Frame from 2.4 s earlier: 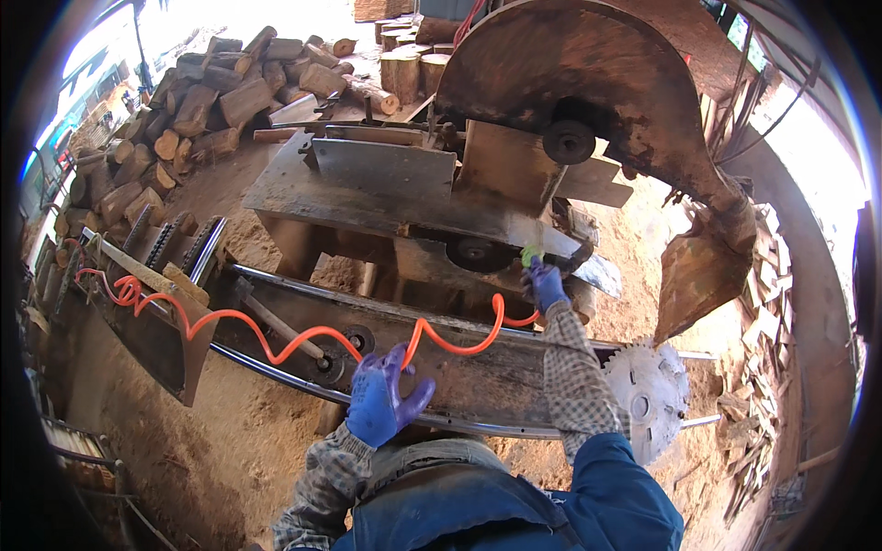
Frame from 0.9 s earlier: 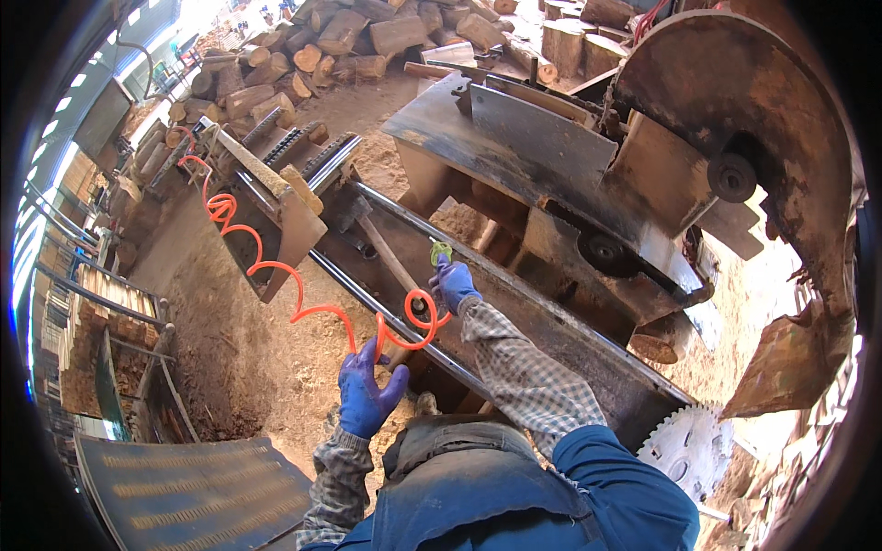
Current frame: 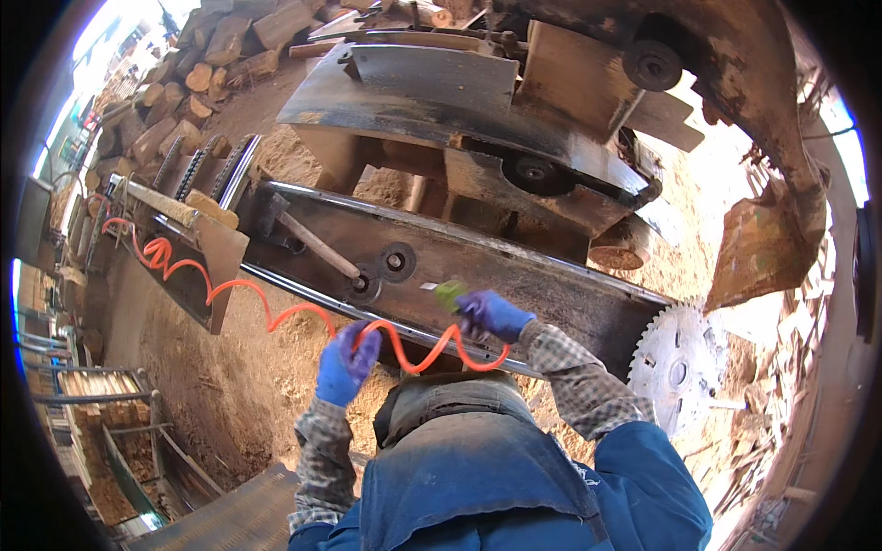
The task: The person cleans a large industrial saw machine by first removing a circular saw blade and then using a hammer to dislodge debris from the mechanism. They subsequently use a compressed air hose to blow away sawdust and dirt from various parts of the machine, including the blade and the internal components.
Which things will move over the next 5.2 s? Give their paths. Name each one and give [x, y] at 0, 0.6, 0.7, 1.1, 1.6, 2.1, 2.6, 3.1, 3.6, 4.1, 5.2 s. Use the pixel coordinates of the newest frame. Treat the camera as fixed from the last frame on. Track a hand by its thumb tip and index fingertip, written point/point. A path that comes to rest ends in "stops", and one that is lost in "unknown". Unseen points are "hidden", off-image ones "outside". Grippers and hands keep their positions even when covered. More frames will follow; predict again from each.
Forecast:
green air blow gun: [451, 295] [421, 321] [419, 326] [440, 309] [433, 314] [457, 323] [460, 326] [471, 320] [471, 321] [463, 333] [472, 323]
orange coiled air hose: [296, 311] [270, 322] [266, 322] [265, 316] [264, 323] [273, 322] [271, 325] [278, 332] [277, 317] [280, 334] [279, 319]
round dark metal blade flange: [397, 262] [397, 262] [397, 262] [397, 262] [392, 245] [408, 239] [419, 250] [422, 277] [425, 292] [425, 292] [417, 234]
short steel bolt: [395, 260] [395, 260] [395, 260] [395, 260] [409, 261] [411, 254] [414, 248] [416, 242] [412, 236] [403, 248] [413, 235]
left hand: [370, 334]/[367, 327] [379, 258]/[382, 285] [385, 264]/[388, 282] [402, 283]/[397, 233] [403, 265]/[395, 234] [418, 260]/[408, 222] [422, 276]/[424, 232] [429, 300]/[424, 254] [422, 238]/[399, 233] [414, 250]/[405, 245] [423, 259]/[409, 210]
right hand: [461, 292]/[461, 316] [425, 337]/[436, 330] [425, 339]/[436, 332] [438, 323]/[446, 328] [433, 324]/[442, 335] [455, 333]/[460, 343] [459, 337]/[462, 348] [471, 331]/[472, 342] [471, 333]/[470, 343] [465, 343]/[463, 354] [474, 333]/[470, 344]

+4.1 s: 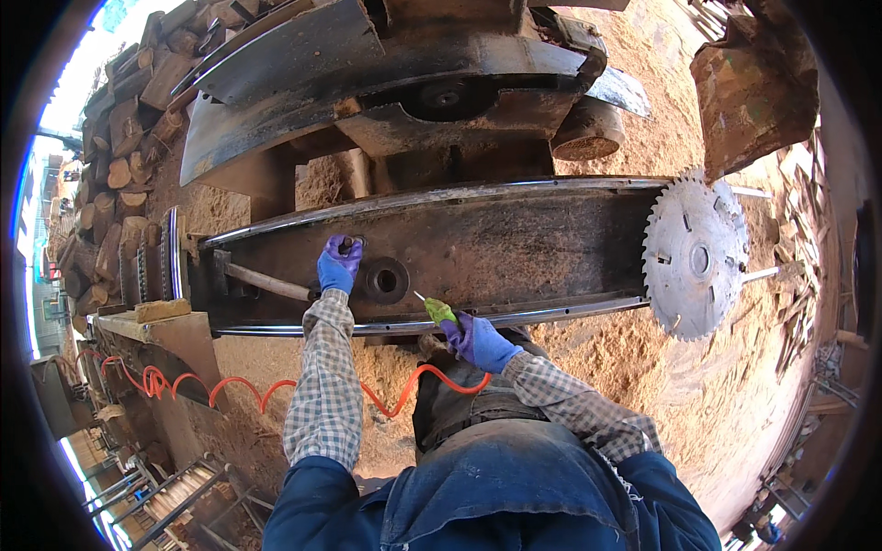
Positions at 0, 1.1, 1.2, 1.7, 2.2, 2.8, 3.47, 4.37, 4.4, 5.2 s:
green air blow gun: [438, 311] [442, 297] [443, 295] [435, 291] [388, 299] [372, 315] [358, 317] [398, 322] [397, 321] [401, 316]
orange coiled air hose: [263, 402] [254, 390] [256, 392] [253, 389] [256, 398] [250, 381] [241, 390] [253, 406] [253, 405] [251, 395]
round dark metal blade flange: [386, 281] [343, 232] [348, 233] [358, 239] [355, 247] stops
round dark metal blade flange: hidden hidden hidden hidden [321, 303] [320, 291] [314, 290] [357, 299] stops
left hand: [358, 241]/[348, 241] [365, 251]/[327, 209] [366, 252]/[330, 208] [383, 259]/[344, 218] [337, 318]/[297, 289] [334, 291]/[303, 259] [328, 282]/[301, 254] [375, 310]/[341, 269] stops
right hand: [443, 323]/[449, 332] [447, 310]/[452, 318] [448, 308]/[454, 318] [440, 305]/[448, 314] [390, 315]/[403, 329] [374, 323]/[388, 341] [360, 327]/[377, 336] [401, 337]/[415, 337] [400, 336]/[414, 335] [405, 330]/[420, 334]

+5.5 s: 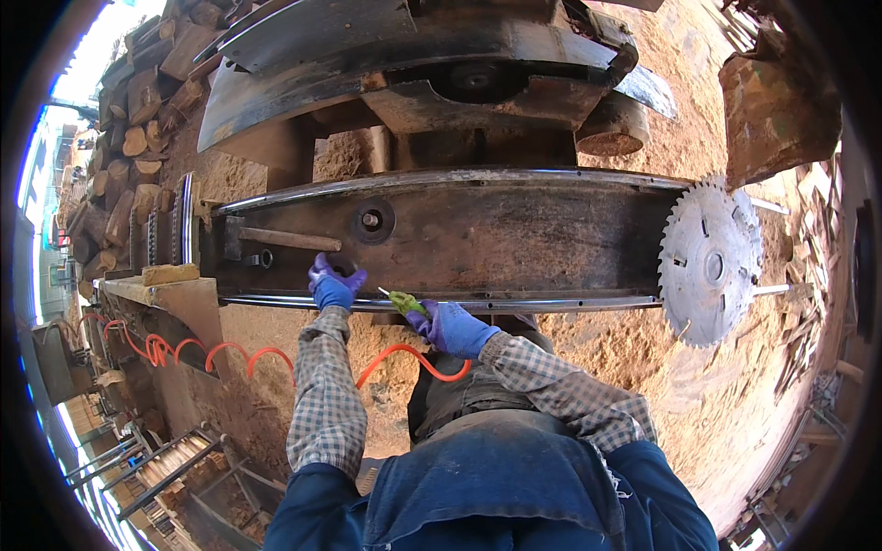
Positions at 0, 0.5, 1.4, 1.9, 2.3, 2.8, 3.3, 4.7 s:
green air blow gun: [405, 303] [415, 267] [416, 268] [464, 223] outside outside outside outside
orange coiled air hose: [252, 366] [243, 352] [248, 352] [247, 353] [231, 260] [247, 152] [256, 133] [256, 145]
left hand: [363, 277]/[322, 253] [378, 249]/[345, 198] [379, 259]/[359, 212] [391, 249]/[368, 206] [399, 196]/[395, 155] [381, 160]/[374, 119] [404, 146]/[392, 107] [416, 169]/[401, 119]
right hand: [408, 316]/[419, 317] [418, 282]/[429, 282] [420, 280]/[438, 285] [469, 235]/[475, 243] outside/[594, 0] outside outside outside

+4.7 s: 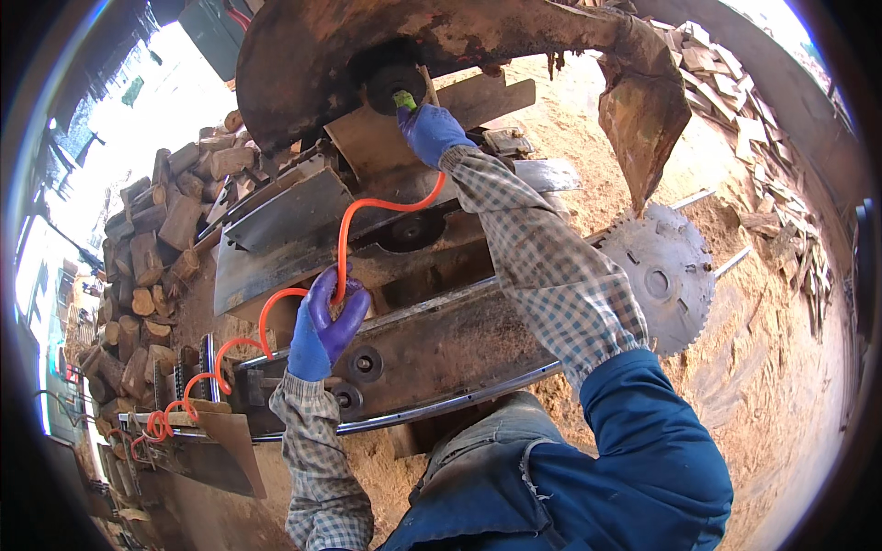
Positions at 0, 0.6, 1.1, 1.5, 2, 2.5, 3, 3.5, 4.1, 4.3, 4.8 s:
green air blow gun: [405, 102] [404, 128] [549, 240] [526, 276] [656, 338] [672, 330] [640, 365] [492, 392] [368, 435] [385, 389] [336, 466]
orange coiled air hose: [277, 296] [293, 308] [360, 393] [394, 390] [572, 391] [569, 392] [547, 449] [339, 487] [286, 506] [287, 503] [239, 513]
left hand: [360, 296]/[349, 273] [360, 313]/[353, 289] [497, 370]/[483, 342] [484, 392]/[476, 378] [551, 431]/[558, 407] [526, 453]/[539, 429] [512, 504]/[520, 489] [471, 499]/[468, 483] [409, 521]/[391, 510] [406, 516]/[384, 504] [355, 545]/[344, 529]
right hand: [400, 102]/[415, 123] [407, 142]/[416, 156] [546, 238]/[541, 263] [523, 278]/[524, 298] [653, 332]/[638, 348] [669, 328]/[657, 345] [635, 365]/[628, 382] [496, 391]/[502, 411] [368, 431]/[385, 438] [380, 393]/[394, 406] [336, 472]/[348, 474]

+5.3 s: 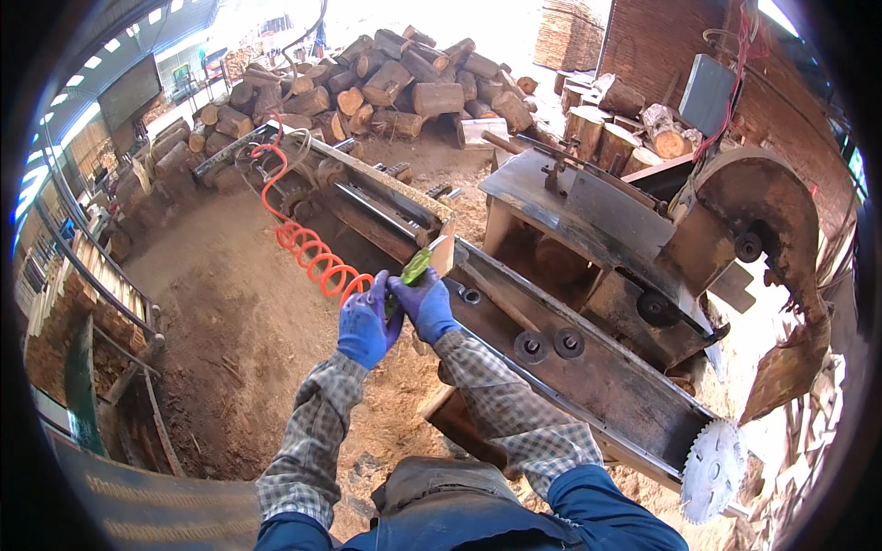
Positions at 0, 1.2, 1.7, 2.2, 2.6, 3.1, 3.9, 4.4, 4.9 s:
green air blow gun: [416, 266] [370, 289] hidden hidden hidden hidden hidden hidden hidden
orange coiled air hose: [317, 259] [331, 245] hidden hidden hidden hidden hidden hidden hidden
silver circular saw blade: [714, 471] [714, 471] [714, 471] [714, 471] [714, 471] [725, 476] [736, 473] [737, 468] [734, 465]
left hand: [401, 315]/[388, 274] [360, 294]/[362, 276] [418, 331]/[415, 315] [629, 443]/[628, 443] [686, 431]/[679, 433] [694, 432]/[692, 433] [700, 438]/[698, 438] [704, 429]/[701, 429] [693, 425]/[688, 425]
right hand: [394, 280]/[410, 272] [499, 476]/[501, 485] [535, 543]/[528, 548] outside/[618, 550] [677, 526]/[666, 527] [671, 527]/[667, 529] [704, 524]/[701, 523] [700, 518]/[698, 518] [700, 517]/[696, 518]

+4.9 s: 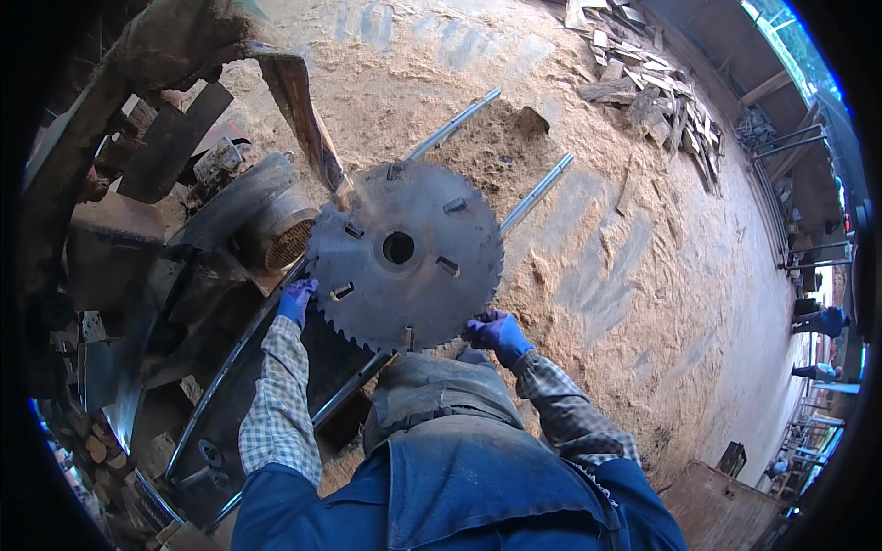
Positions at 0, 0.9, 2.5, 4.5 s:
silver circular saw blade: [400, 249] [431, 255] hidden hidden
left hand: [314, 281]/[316, 280] [509, 314]/[506, 307] [620, 80]/[625, 97] outside
right hand: [470, 319]/[469, 320] [542, 351]/[539, 355] [646, 225]/[642, 231] outside

